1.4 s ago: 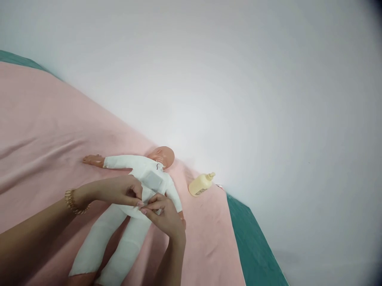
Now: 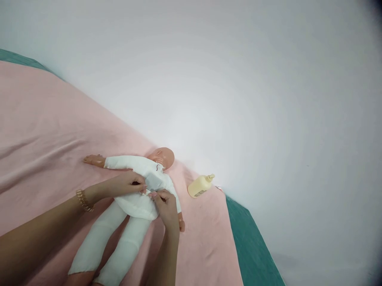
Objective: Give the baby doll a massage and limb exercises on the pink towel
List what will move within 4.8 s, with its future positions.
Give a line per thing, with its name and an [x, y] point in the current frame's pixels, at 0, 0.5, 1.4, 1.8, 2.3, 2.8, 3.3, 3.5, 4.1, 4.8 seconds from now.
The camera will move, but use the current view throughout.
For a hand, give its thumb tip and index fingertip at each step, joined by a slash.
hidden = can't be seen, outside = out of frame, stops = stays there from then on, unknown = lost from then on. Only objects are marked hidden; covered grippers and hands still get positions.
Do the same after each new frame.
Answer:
left hand: [145, 187]/[142, 196] [148, 184]/[143, 193] [153, 171]/[156, 175] [154, 175]/[155, 178] [153, 179]/[156, 175] [153, 180]/[156, 173] [148, 179]/[144, 190] [148, 196]/[137, 213] [148, 186]/[142, 202] [149, 185]/[144, 197]
right hand: [153, 192]/[147, 196] [158, 188]/[151, 194] [169, 178]/[160, 177] [162, 179]/[155, 180] [161, 179]/[154, 176] [158, 179]/[156, 172] [155, 193]/[146, 198] [143, 204]/[139, 212] unknown

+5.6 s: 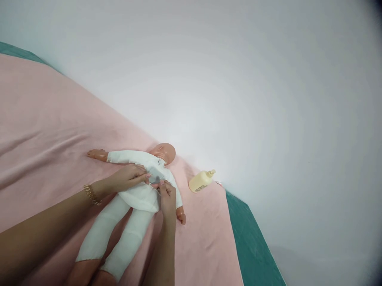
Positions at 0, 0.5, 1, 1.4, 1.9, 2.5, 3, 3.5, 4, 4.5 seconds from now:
left hand: [152, 176]/[147, 187] [153, 174]/[152, 182] [156, 173]/[155, 174] [155, 174]/[156, 172] [154, 175]/[155, 172] [155, 175]/[157, 170] [146, 189]/[141, 199] [142, 195]/[136, 204] [146, 185]/[141, 194] [147, 176]/[146, 185]
right hand: [161, 179]/[151, 187] [165, 177]/[156, 177] [163, 172]/[155, 174] [164, 174]/[158, 171] [162, 173]/[155, 171] [160, 173]/[157, 167] [157, 190]/[146, 199] [152, 190]/[141, 204] [158, 187]/[145, 193] [162, 183]/[150, 188]

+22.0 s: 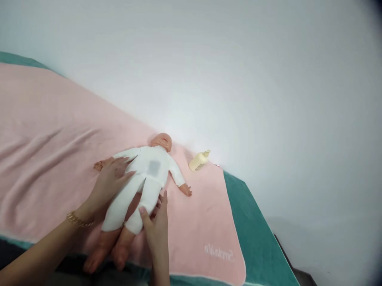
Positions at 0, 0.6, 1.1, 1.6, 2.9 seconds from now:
baby doll with white cloth body: [147, 172] hidden hidden [154, 168] [153, 172]

